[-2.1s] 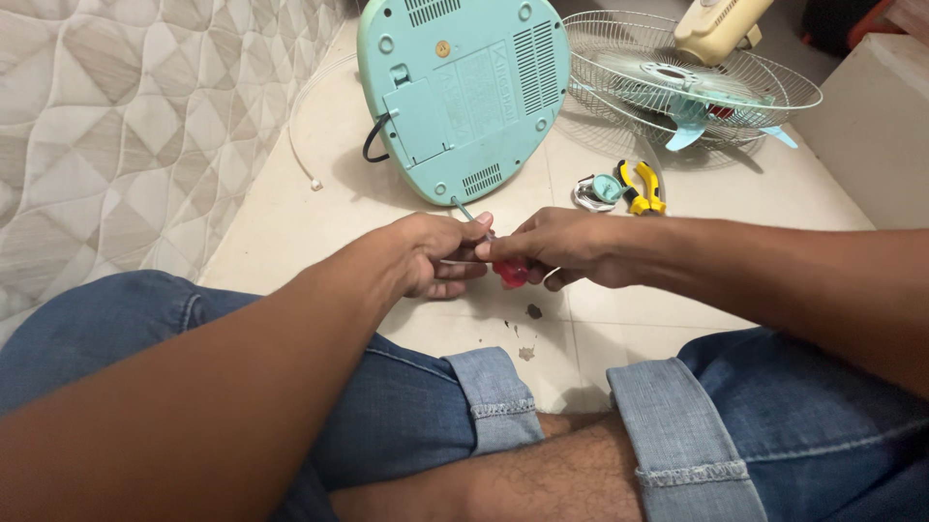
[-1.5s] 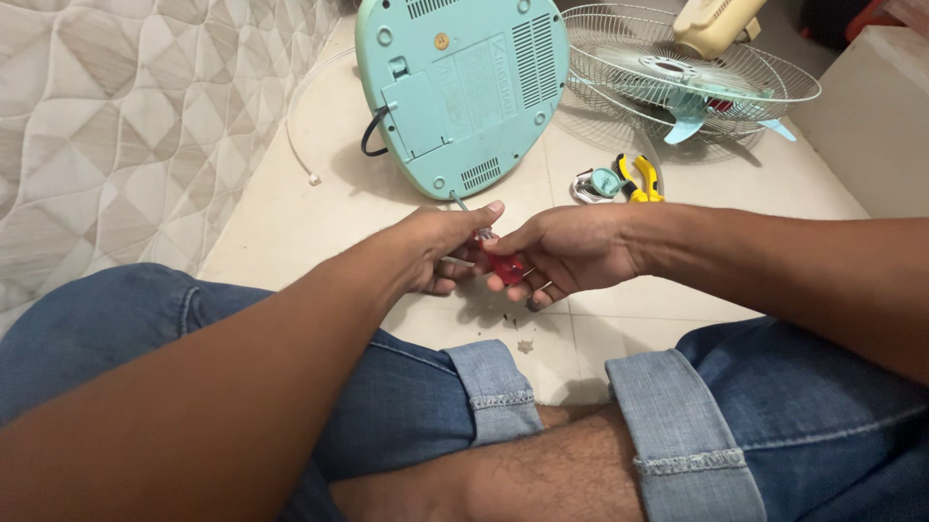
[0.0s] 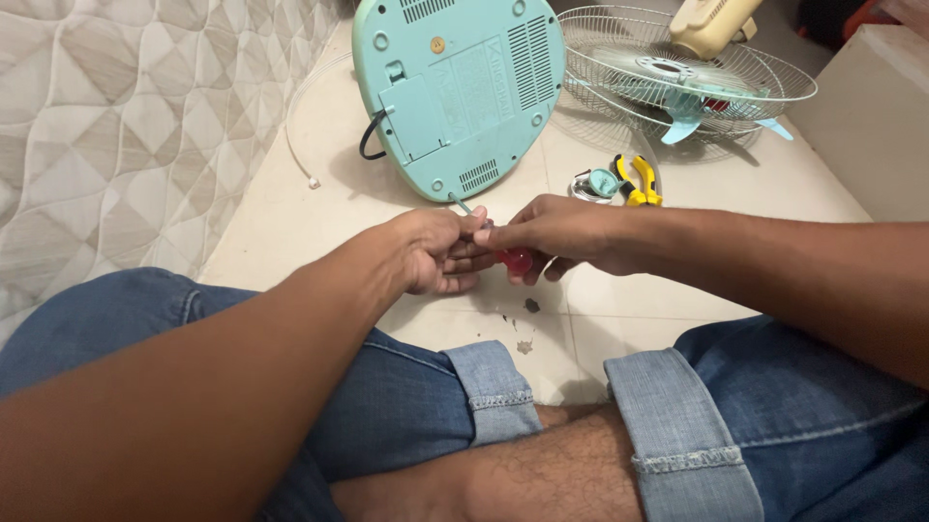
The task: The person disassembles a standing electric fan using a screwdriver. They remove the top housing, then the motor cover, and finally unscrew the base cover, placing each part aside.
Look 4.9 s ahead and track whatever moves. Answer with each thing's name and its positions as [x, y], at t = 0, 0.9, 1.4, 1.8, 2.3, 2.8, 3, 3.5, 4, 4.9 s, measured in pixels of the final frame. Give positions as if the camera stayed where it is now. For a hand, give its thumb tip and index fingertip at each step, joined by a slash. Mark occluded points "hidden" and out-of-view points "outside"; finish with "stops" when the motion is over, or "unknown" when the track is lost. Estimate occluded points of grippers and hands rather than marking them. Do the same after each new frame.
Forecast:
right hand: [483, 234]/[508, 269] [484, 236]/[512, 268] [496, 226]/[492, 258] [481, 246]/[515, 269] [493, 227]/[488, 259] [484, 224]/[497, 271] [490, 221]/[485, 275] [495, 223]/[486, 257] [491, 224]/[495, 265] [487, 218]/[504, 269]

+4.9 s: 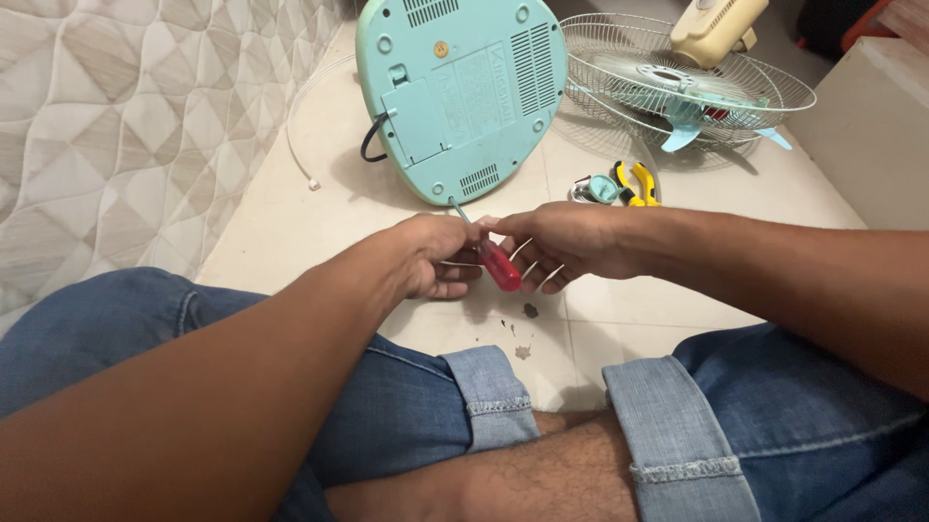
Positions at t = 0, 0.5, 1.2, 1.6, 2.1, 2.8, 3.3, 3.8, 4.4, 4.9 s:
left hand: [487, 222]/[500, 251] [501, 212]/[495, 261] [487, 225]/[494, 252] [505, 217]/[487, 259] [490, 222]/[494, 256] [494, 225]/[494, 260] [506, 219]/[500, 260] [504, 215]/[499, 262] [494, 220]/[492, 261] [497, 228]/[494, 262]
right hand: [489, 221]/[505, 272] [486, 242]/[505, 274] [508, 241]/[504, 278] [489, 251]/[510, 272] [502, 239]/[503, 281] [502, 249]/[504, 287] [482, 246]/[508, 275] [489, 248]/[511, 274] [498, 252]/[496, 285] [495, 242]/[498, 282]

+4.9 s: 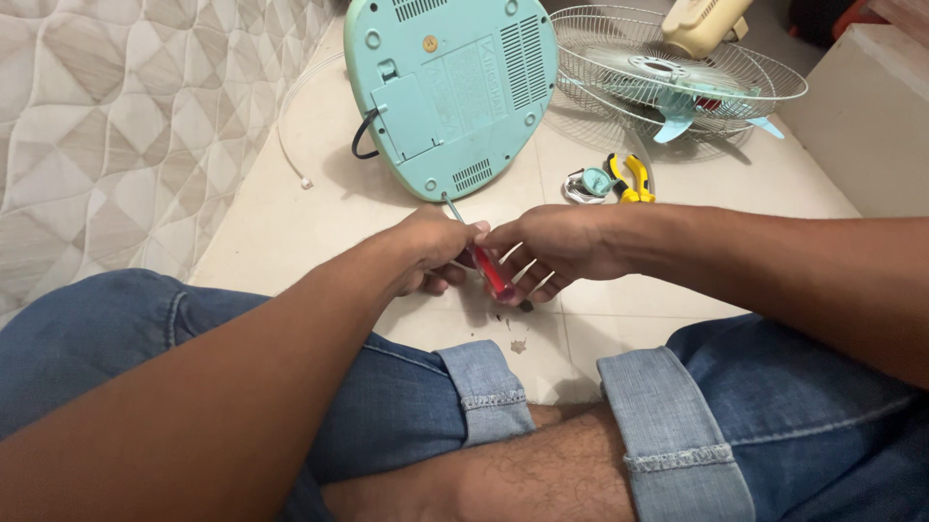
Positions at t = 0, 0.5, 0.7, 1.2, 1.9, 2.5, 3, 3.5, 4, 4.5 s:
red-handled screwdriver: [478, 251] [488, 246] [484, 247] [490, 247] [486, 249] [484, 245] [485, 236] [486, 239] [487, 243] [495, 210]
left hand: [488, 224]/[485, 258] [498, 214]/[482, 257] [489, 219]/[491, 253] [494, 215]/[482, 254] [488, 211]/[492, 254] [476, 210]/[483, 238] [461, 195]/[455, 200] [461, 205]/[453, 209] [451, 198]/[459, 223] [429, 163]/[432, 196]
right hand: [485, 238]/[489, 278] [478, 251]/[499, 274] [480, 234]/[486, 272] [480, 244]/[486, 271] [483, 231]/[482, 267] [483, 231]/[481, 263] [480, 230]/[488, 263] [482, 233]/[487, 265] [489, 245]/[497, 276] [486, 224]/[505, 243]

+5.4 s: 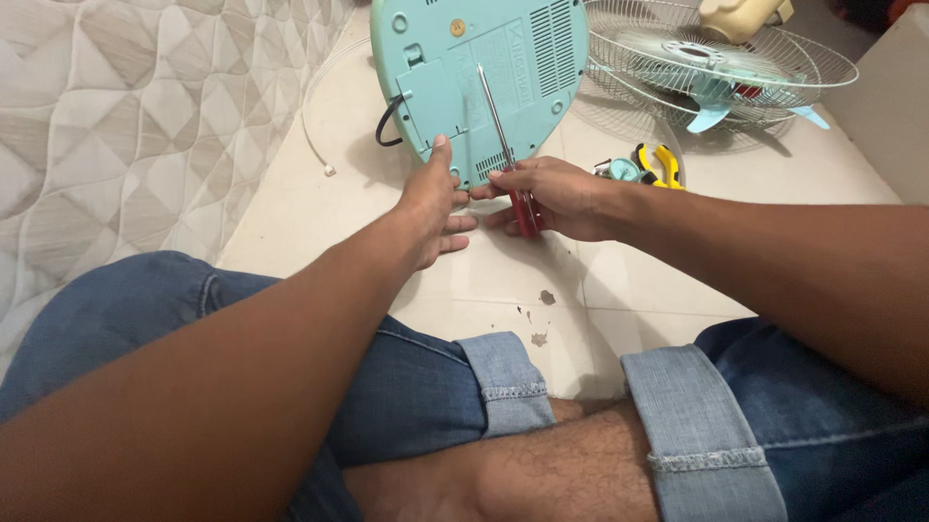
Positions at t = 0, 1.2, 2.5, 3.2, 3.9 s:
red-handled screwdriver: [512, 164] [518, 183] [599, 182] [627, 134] [571, 193]
mint green fan base: [479, 71] [479, 71] [479, 71] [479, 71] [439, 65]
left hand: [439, 139]/[453, 180] [492, 212]/[480, 185] [487, 197]/[478, 198] [443, 158]/[436, 167] [389, 144]/[386, 160]
right hand: [495, 173]/[482, 188] [499, 204]/[509, 217] [613, 208]/[617, 193] [603, 151]/[620, 167] [558, 217]/[580, 221]

